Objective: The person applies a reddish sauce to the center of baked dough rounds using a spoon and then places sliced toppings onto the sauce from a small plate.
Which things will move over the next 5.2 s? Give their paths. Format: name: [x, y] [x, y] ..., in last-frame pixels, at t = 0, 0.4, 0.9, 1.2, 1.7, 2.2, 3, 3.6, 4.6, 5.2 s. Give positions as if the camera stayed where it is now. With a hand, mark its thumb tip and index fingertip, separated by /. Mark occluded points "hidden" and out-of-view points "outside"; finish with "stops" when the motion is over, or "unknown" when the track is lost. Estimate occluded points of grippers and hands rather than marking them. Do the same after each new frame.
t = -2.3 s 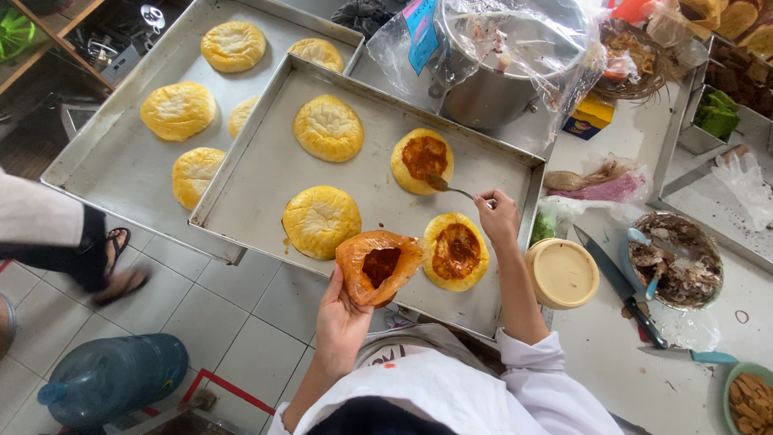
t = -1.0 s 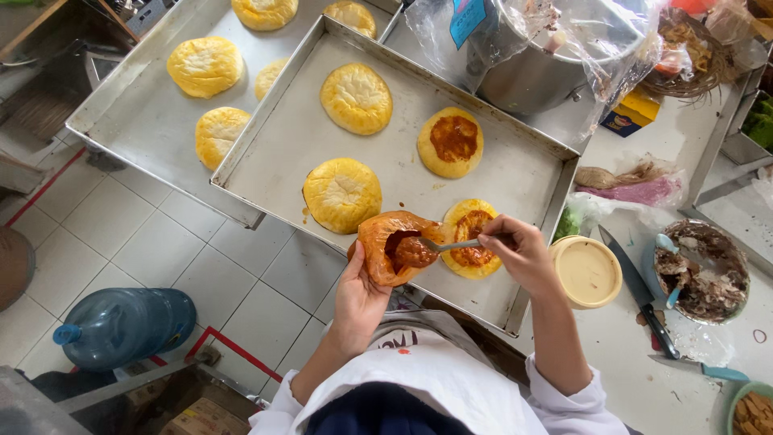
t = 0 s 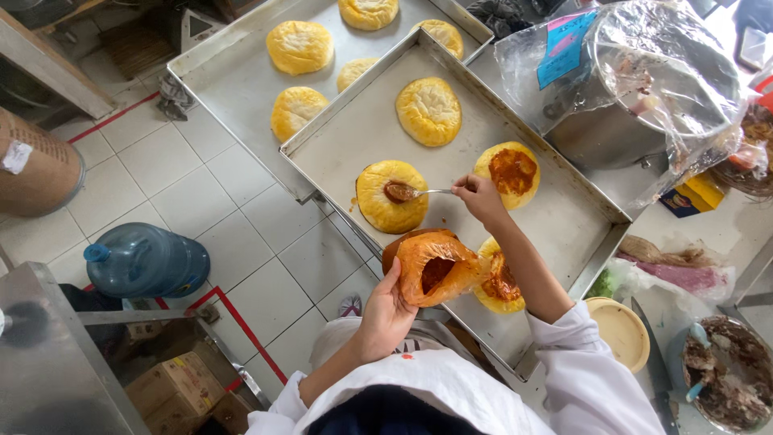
metal spoon: [423, 192] [427, 195] [419, 197] [413, 189] [415, 183] [424, 181] [424, 188] [437, 195] [506, 215] [466, 275]
right hand: [453, 187]/[453, 188] [450, 191]/[452, 190] [446, 190]/[447, 192] [438, 187]/[439, 187] [441, 183]/[444, 185] [447, 177]/[452, 175] [452, 188]/[452, 191] [459, 191]/[464, 191] [544, 223]/[552, 225] [483, 276]/[488, 273]

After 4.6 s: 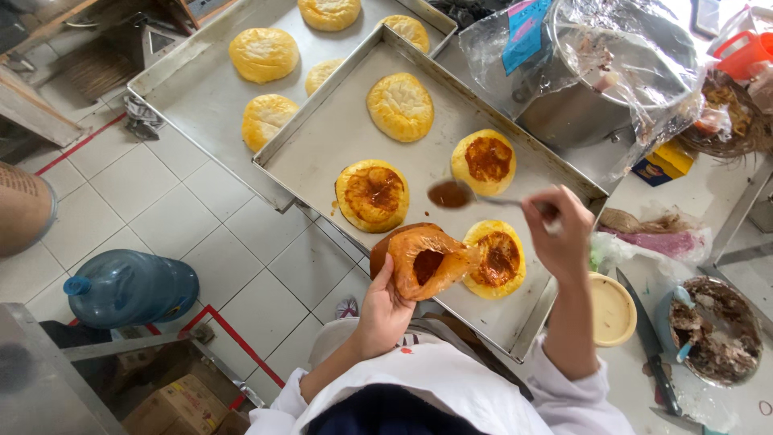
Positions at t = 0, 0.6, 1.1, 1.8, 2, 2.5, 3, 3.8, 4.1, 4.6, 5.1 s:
metal spoon: [487, 199] [455, 263] [484, 268] [433, 99] [430, 101] [425, 109] [422, 110] [430, 127] [434, 113] [426, 104] [433, 119]
right hand: [524, 203]/[532, 204] [472, 262]/[476, 258] [521, 264]/[521, 262] [447, 104]/[451, 106] [458, 107]/[462, 110] [439, 112]/[446, 114] [436, 112]/[443, 118] [442, 131]/[453, 138] [448, 121]/[461, 129] [436, 109]/[447, 117] [441, 129]/[453, 131]

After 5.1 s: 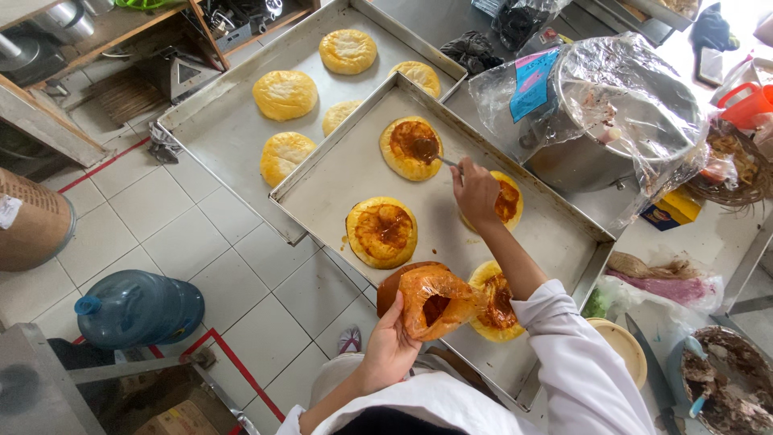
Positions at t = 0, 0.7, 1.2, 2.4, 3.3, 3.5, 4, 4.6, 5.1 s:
metal spoon: [441, 160] [435, 156] [452, 165] [508, 216] [540, 232] [531, 312] [479, 311] [548, 240] [515, 225]
right hand: [448, 169]/[460, 172] [443, 161]/[452, 168] [462, 176]/[472, 182] [515, 225]/[524, 229] [545, 250]/[551, 257] [544, 310]/[547, 310] [499, 316]/[499, 315] [568, 259]/[568, 260] [534, 237]/[532, 241]

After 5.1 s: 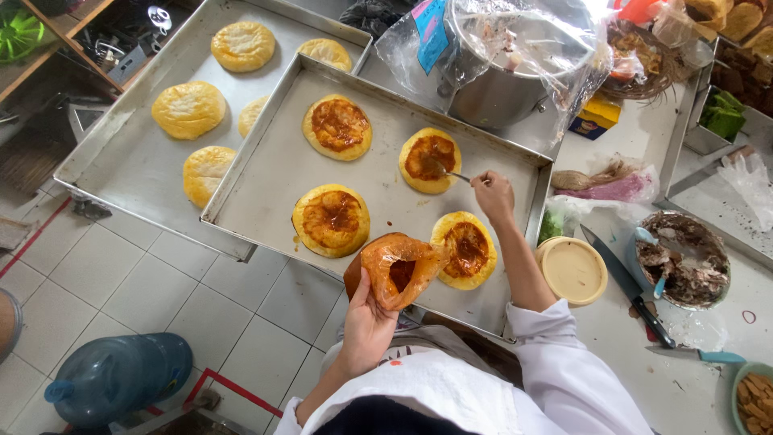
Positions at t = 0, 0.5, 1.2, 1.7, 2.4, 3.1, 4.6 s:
metal spoon: [454, 174] [458, 174] [457, 185] [474, 176] [470, 174] [417, 163] [485, 180]
right hand: [474, 179]/[474, 184] [480, 179]/[480, 184] [470, 185]/[477, 190] [489, 181]/[494, 184] [491, 182]/[495, 185] [448, 153]/[432, 148] [503, 186]/[501, 191]

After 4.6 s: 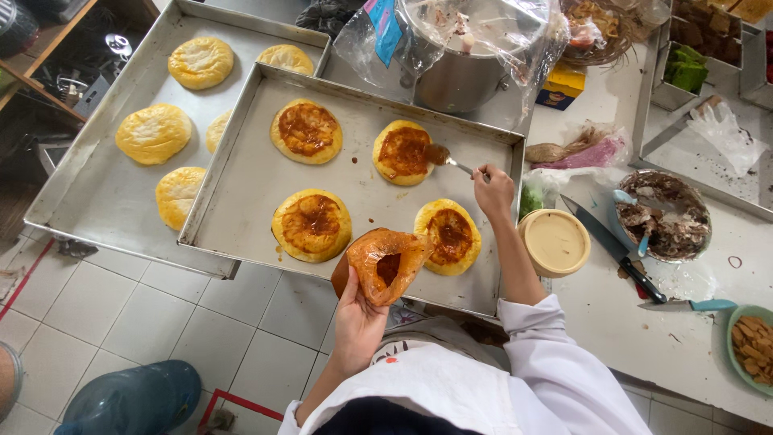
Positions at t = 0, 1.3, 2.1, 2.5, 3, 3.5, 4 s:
metal spoon: [458, 166] [469, 253] [358, 256] [243, 338] [246, 324] [511, 270] [753, 298]
plastic bag of red sauce: [382, 265] [379, 262] [264, 328] [181, 392] [213, 344] [444, 241] [687, 284]
left hand: [348, 271]/[366, 255] [344, 265]/[360, 248] [197, 372]/[217, 333] outside/[130, 409] [139, 375]/[175, 336] [390, 211]/[427, 198] [657, 256]/[688, 248]
right hand: [476, 169]/[475, 175] [491, 266]/[492, 281] [400, 248]/[394, 250] [278, 305]/[260, 310] [257, 314]/[260, 303] [545, 275]/[555, 274] outside

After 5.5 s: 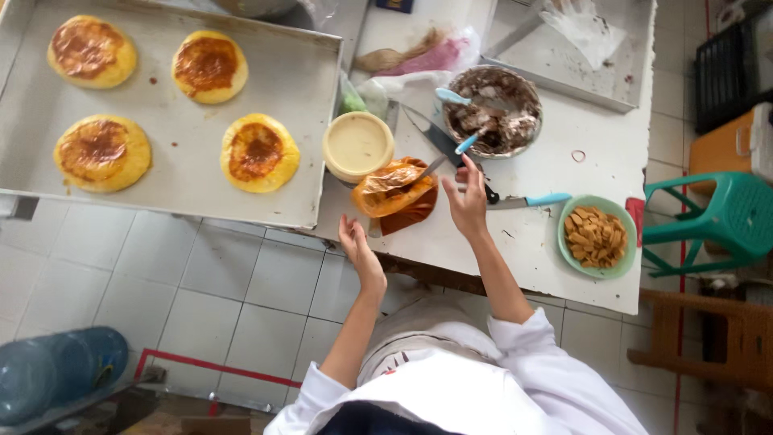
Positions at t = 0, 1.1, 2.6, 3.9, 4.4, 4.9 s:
green bowl of sausage slices: [597, 237] [635, 247] [60, 237] outside outside outside
pinch of sausage slices: hidden hidden [122, 210] [66, 129] [62, 129] [56, 147]
left hand: [354, 227]/[346, 218] [562, 243]/[557, 245] [68, 259]/[110, 227] outside outside outside
right hand: [445, 182]/[463, 158] [653, 276]/[653, 269] [97, 213]/[79, 201] [72, 110]/[68, 107] [64, 144]/[68, 133] [55, 155]/[56, 143]

